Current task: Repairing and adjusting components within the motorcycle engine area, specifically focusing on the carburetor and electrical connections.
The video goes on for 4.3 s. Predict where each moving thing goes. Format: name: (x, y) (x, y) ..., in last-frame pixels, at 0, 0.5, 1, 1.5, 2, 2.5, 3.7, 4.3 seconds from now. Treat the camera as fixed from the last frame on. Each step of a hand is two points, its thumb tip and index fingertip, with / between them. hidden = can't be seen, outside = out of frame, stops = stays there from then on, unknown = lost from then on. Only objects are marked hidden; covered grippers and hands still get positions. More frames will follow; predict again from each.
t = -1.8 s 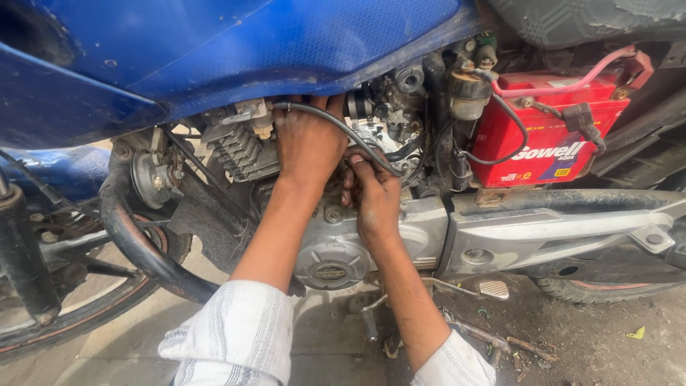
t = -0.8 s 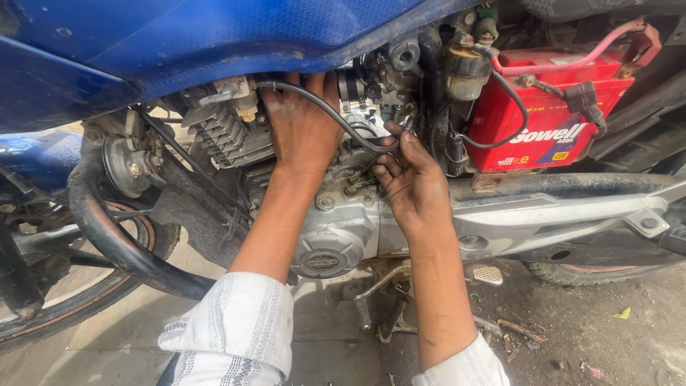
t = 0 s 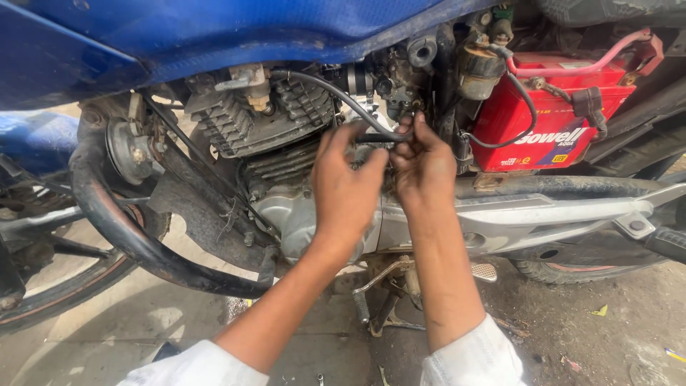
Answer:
silver ring spanner: hidden hidden hidden hidden hidden outside (300, 379) (361, 164)
left hand: (381, 154)/(368, 125) (342, 161)/(337, 143) (428, 125)/(422, 141) (423, 124)/(424, 140) (424, 173)/(403, 170) outside outside (368, 242)/(362, 220)
right hand: (424, 117)/(413, 120) (419, 118)/(418, 113) (435, 167)/(420, 167) (430, 180)/(417, 176) (435, 180)/(416, 178) (438, 203)/(438, 219) (308, 379)/(302, 375) (361, 162)/(370, 131)

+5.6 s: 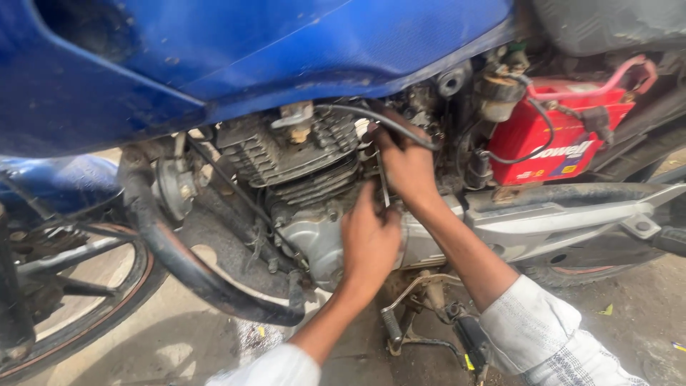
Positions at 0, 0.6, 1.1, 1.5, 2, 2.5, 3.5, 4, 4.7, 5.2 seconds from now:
silver ring spanner: (383, 178) (397, 189) (420, 141) (407, 168) (393, 168) (390, 177) (395, 182) (394, 183) (393, 191) (402, 175)
left hand: (394, 209)/(383, 189) (426, 226)/(424, 209) (427, 115)/(422, 141) (446, 208)/(441, 210) (426, 222)/(422, 218) (400, 237)/(401, 215) (418, 228)/(405, 217) (415, 227)/(403, 220) (426, 217)/(418, 216) (434, 205)/(433, 193)
right hand: (377, 126)/(375, 103) (372, 132)/(370, 105) (363, 146)/(366, 132) (381, 117)/(386, 98) (388, 144)/(385, 108) (375, 131)/(378, 121) (382, 118)/(377, 113) (378, 129)/(371, 112) (374, 134)/(373, 103) (379, 124)/(373, 103)

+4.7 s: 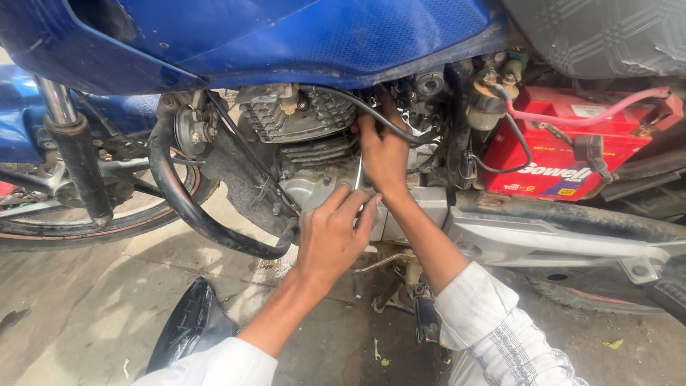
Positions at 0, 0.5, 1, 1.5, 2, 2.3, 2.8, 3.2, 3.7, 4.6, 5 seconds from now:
silver ring spanner: (359, 172) (366, 160) (372, 174) (354, 144) (375, 180) (370, 177) (351, 151) (371, 171) (350, 147) (369, 163) (363, 156)
left hand: (376, 202)/(371, 199) (377, 193)/(377, 183) (385, 210)/(381, 199) (365, 172)/(358, 168) (384, 215)/(382, 206) (380, 207)/(375, 198) (360, 193)/(349, 188) (380, 206)/(375, 201) (354, 173)/(350, 172) (373, 203)/(368, 194) (373, 188)/(362, 191)
right hand: (367, 113)/(374, 83) (372, 105)/(376, 83) (381, 115)/(385, 88) (358, 96)/(353, 96) (377, 121)/(386, 91) (373, 117)/(376, 93) (358, 98)/(359, 90) (372, 117)/(385, 86) (358, 94)/(359, 92) (374, 111)/(378, 83) (373, 97)/(366, 81)

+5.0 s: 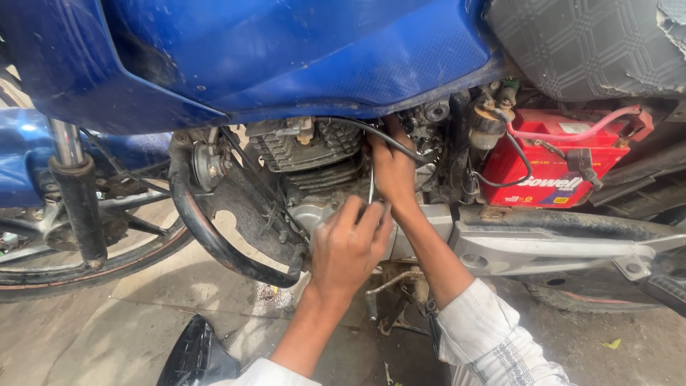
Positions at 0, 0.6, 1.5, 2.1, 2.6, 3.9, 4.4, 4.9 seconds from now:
silver ring spanner: (372, 182) (363, 171) (374, 183) (382, 173) (378, 162) (372, 159) (376, 156) (377, 162)
left hand: (387, 212)/(377, 215) (379, 202)/(370, 208) (393, 237)/(380, 228) (227, 176)/(183, 178) (281, 185)/(256, 173) (337, 203)/(330, 186) (341, 151)/(352, 126) (333, 162)/(344, 125)
right hand: (376, 128)/(367, 114) (367, 137)/(366, 114) (375, 158)/(364, 148) (379, 143)/(380, 139) (376, 148)/(370, 151) (376, 151)/(378, 144) (371, 160)/(368, 160) (375, 169)/(384, 141)

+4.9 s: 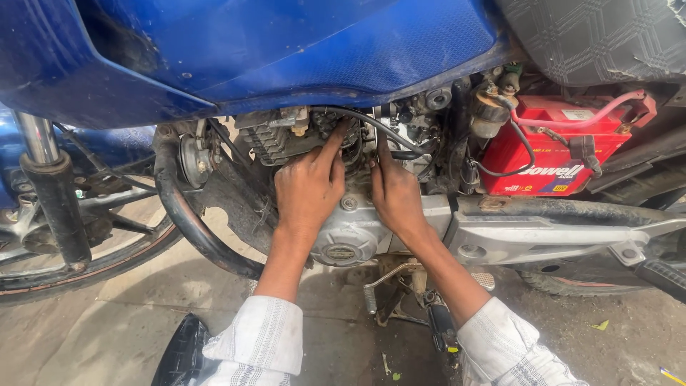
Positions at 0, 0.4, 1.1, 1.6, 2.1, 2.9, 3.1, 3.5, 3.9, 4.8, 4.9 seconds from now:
silver ring spanner: (377, 155) (386, 175) (381, 156) (386, 175) (374, 160) (377, 155) (380, 159) (378, 157) (382, 157) (376, 145) (386, 157)
right hand: (375, 163)/(384, 134) (373, 147)/(375, 124) (386, 168)/(389, 138) (377, 160)/(379, 136) (374, 162)/(381, 130) (381, 166)/(388, 131) (379, 168)/(386, 133) (376, 166)/(384, 127) (380, 165)/(385, 155) (373, 161)/(373, 141) (373, 165)/(374, 151)

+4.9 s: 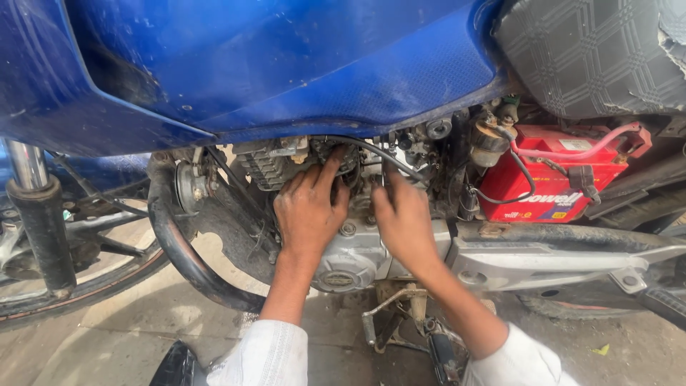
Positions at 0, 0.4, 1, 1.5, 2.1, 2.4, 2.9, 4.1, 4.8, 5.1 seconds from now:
silver ring spanner: (384, 178) (377, 177) (376, 180) (376, 177) (378, 177) (379, 177) (376, 177) (394, 207) (379, 181) (378, 182)
right hand: (371, 185)/(372, 171) (376, 189)/(382, 158) (374, 185)/(383, 170) (370, 183)/(371, 180) (379, 187)/(384, 154) (377, 190)/(383, 155) (378, 190)/(384, 163) (377, 187)/(368, 184) (378, 197)/(385, 165) (379, 195)/(387, 160)

